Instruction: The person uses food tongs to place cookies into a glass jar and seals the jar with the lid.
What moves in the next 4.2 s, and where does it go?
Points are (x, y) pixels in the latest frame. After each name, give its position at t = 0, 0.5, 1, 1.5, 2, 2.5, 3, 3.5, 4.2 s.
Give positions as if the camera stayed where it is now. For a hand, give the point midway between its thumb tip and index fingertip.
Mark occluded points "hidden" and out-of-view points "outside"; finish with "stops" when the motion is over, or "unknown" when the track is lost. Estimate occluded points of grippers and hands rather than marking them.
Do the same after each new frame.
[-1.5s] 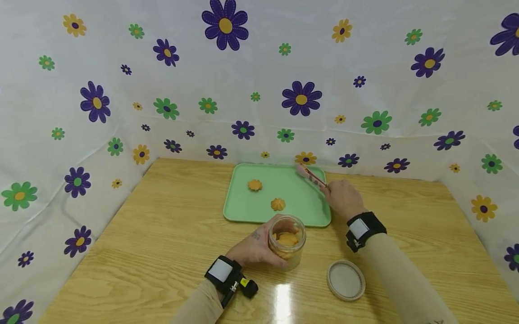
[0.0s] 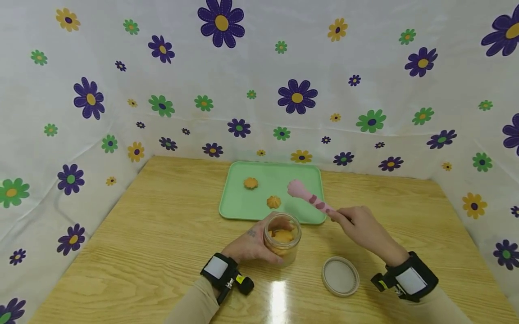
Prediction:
pink-tipped food tongs: (328, 211) (334, 223) (331, 235) (331, 240) (332, 241) (330, 240) (323, 217) (308, 206) (297, 195)
flower-shaped orange cookie: hidden (289, 196) (281, 211) (279, 220) (276, 231) stops
right hand: (317, 214) (326, 228) (320, 239) (319, 245) (318, 246) (317, 245) (310, 220) (298, 207) (289, 198)

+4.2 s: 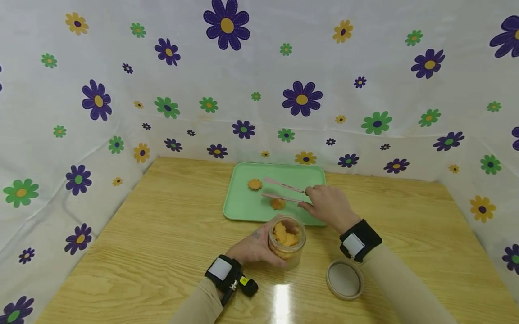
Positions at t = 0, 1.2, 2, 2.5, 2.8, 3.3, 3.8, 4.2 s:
pink-tipped food tongs: (302, 196) (283, 192) (287, 196) (299, 203) (308, 204) (319, 209) (333, 219) (342, 233)
flower-shaped orange cookie: (255, 184) (253, 183) (258, 180) (268, 187) (274, 183) (280, 187) (290, 194) (290, 209)
right hand: (294, 199) (275, 194) (280, 199) (292, 207) (297, 205) (308, 211) (325, 224) (332, 236)

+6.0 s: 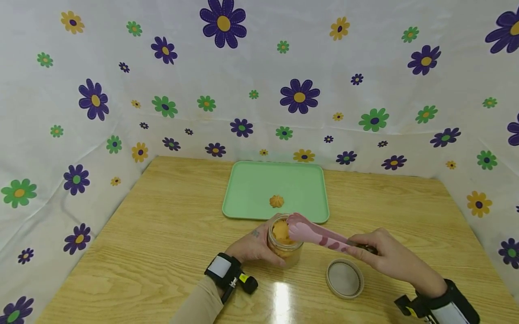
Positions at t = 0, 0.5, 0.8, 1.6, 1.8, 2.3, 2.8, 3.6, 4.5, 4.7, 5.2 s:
pink-tipped food tongs: (344, 245) (343, 243) (340, 241) (324, 215) (319, 213) (312, 213) (308, 212) (313, 212) (322, 213) (323, 213) (329, 213)
flower-shaped orange cookie: (277, 201) (277, 201) (277, 201) (277, 201) (277, 201) (277, 201) (277, 201) (277, 200) (285, 198) stops
right hand: (332, 244) (334, 246) (330, 243) (312, 215) (308, 215) (302, 214) (297, 211) (304, 213) (312, 216) (314, 216) (320, 217)

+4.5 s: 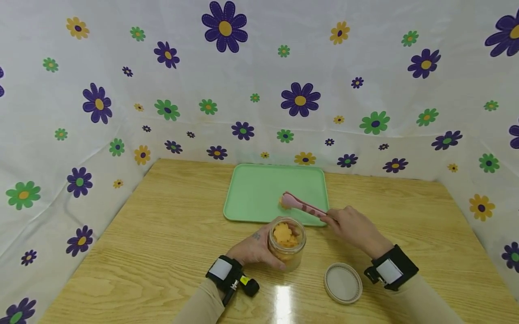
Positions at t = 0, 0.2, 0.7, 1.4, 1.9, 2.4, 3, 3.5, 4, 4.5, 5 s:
pink-tipped food tongs: (323, 215) (324, 215) (330, 216) (340, 223) (342, 237) (346, 241) (347, 243) (348, 243) (347, 241) (373, 231) (383, 233)
flower-shaped orange cookie: (285, 201) (286, 201) (288, 199) (288, 202) (285, 217) (285, 225) (285, 228) (287, 234) stops
right hand: (313, 219) (315, 219) (321, 220) (327, 226) (330, 239) (333, 244) (333, 245) (335, 247) (334, 242) (356, 227) (368, 231)

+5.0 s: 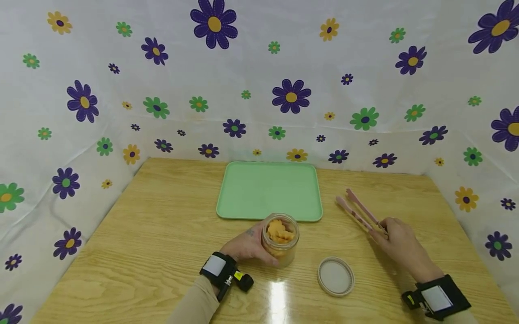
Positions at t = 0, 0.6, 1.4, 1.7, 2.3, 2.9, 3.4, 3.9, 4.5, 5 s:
round beige jar lid: (336, 276) (336, 276) (336, 276) (336, 276) (335, 277) (334, 275) (332, 242) (334, 218) (319, 220) (298, 222)
right hand: (359, 226) (364, 232) (331, 242) (316, 258) (308, 269) (310, 270) (310, 234) (321, 226) (309, 232) (287, 230)

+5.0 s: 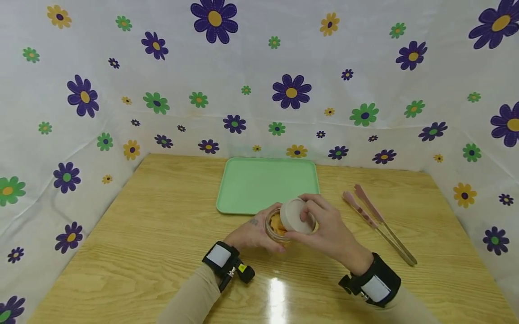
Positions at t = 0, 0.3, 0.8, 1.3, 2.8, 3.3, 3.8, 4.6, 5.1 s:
round beige jar lid: (298, 217) (290, 219) (285, 221) (284, 221) stops
right hand: (286, 225) (277, 224) (265, 221) (263, 223) (255, 228) (256, 229) (260, 233) (255, 223) (258, 210)

